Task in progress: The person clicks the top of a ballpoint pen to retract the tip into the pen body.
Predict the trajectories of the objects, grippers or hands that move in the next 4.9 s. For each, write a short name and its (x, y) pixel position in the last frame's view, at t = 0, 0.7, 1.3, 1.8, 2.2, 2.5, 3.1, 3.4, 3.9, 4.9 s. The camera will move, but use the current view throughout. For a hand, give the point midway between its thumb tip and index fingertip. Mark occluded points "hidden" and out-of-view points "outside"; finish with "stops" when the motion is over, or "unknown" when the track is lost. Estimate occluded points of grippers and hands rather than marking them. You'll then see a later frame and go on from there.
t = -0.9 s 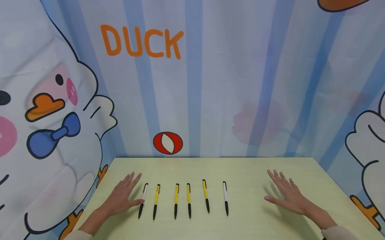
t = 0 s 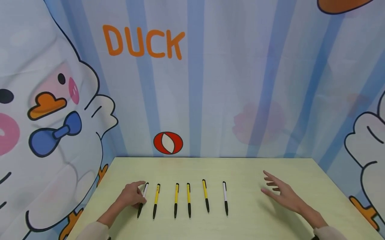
white ballpoint pen: (143, 200) (147, 194) (164, 187) (184, 188) (198, 189) (203, 193) (207, 193) (208, 193) (207, 194) (187, 191)
left hand: (148, 187) (151, 181) (167, 174) (185, 174) (198, 174) (203, 177) (206, 178) (207, 178) (206, 177) (189, 177)
right hand: (257, 174) (257, 176) (248, 173) (230, 172) (215, 173) (209, 176) (207, 181) (206, 181) (204, 181) (225, 175)

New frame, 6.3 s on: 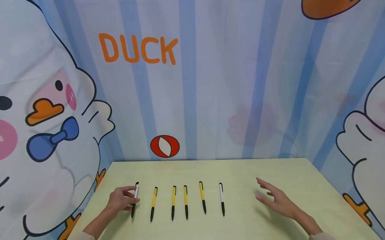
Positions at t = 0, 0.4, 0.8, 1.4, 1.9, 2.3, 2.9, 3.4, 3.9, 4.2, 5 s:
yellow ballpoint pen: (153, 204) (153, 204) (153, 204) (153, 204) (153, 204) (155, 202) (156, 201) (159, 194) (174, 188) (184, 187) (202, 196)
left hand: (141, 188) (141, 191) (141, 191) (141, 189) (155, 187) (160, 190) (160, 190) (164, 182) (175, 176) (185, 174) (203, 180)
right hand: (251, 181) (250, 183) (250, 183) (253, 184) (250, 182) (248, 182) (247, 182) (242, 177) (234, 172) (226, 174) (211, 179)

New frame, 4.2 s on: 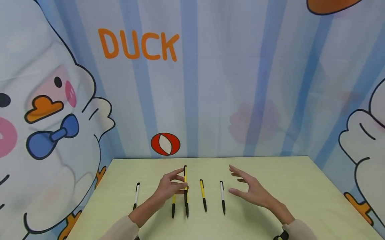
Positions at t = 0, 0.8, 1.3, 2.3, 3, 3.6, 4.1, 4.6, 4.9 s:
yellow ballpoint pen: (185, 186) (203, 195) (207, 196) (202, 195) (167, 191) (154, 194) (155, 199) stops
left hand: (186, 172) (204, 178) (206, 180) (203, 181) (171, 179) (158, 182) (159, 187) (159, 188) (161, 184)
right hand: (227, 172) (212, 178) (206, 182) (209, 180) (236, 176) (246, 176) stops

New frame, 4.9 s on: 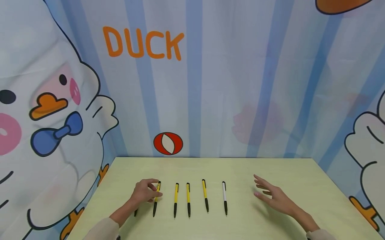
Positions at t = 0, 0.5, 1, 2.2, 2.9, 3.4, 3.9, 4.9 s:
yellow ballpoint pen: (176, 200) (177, 200) (181, 199) (183, 190) (204, 192) (207, 194) (208, 192) (186, 193)
left hand: (163, 183) (179, 187) (183, 188) (185, 178) (204, 179) (206, 179) (207, 178) (189, 180)
right hand: (249, 179) (245, 179) (243, 178) (238, 177) (213, 176) (207, 181) (206, 180) (230, 171)

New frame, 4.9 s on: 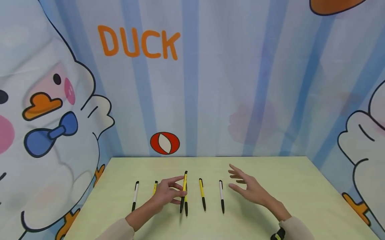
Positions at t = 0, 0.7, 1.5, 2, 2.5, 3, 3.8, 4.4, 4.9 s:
yellow ballpoint pen: (183, 192) (171, 189) (167, 190) (168, 191) (173, 194) stops
yellow ballpoint pen: (186, 203) (186, 203) (186, 203) (186, 203) (186, 203) (185, 197) (185, 191) (188, 187) (200, 188)
left hand: (186, 180) (176, 181) (173, 183) (174, 180) (184, 180) (190, 184) (187, 177) (189, 173) (201, 174)
right hand: (226, 170) (235, 175) (236, 176) (238, 176) (239, 176) (239, 177) (240, 178) (236, 174) (219, 174)

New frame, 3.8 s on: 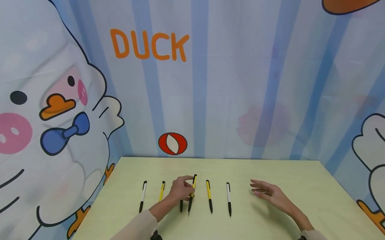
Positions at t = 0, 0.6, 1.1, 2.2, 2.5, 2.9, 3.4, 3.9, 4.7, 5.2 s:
yellow ballpoint pen: (192, 193) (196, 189) (208, 191) (214, 194) (214, 194) (213, 195) (206, 192) (199, 191) (198, 195) (198, 202)
left hand: (194, 179) (196, 175) (208, 176) (213, 179) (213, 179) (213, 181) (206, 178) (200, 179) (200, 184) (202, 180)
right hand: (248, 181) (244, 178) (226, 177) (213, 181) (213, 181) (211, 183) (215, 183) (229, 182) (241, 183) (242, 184)

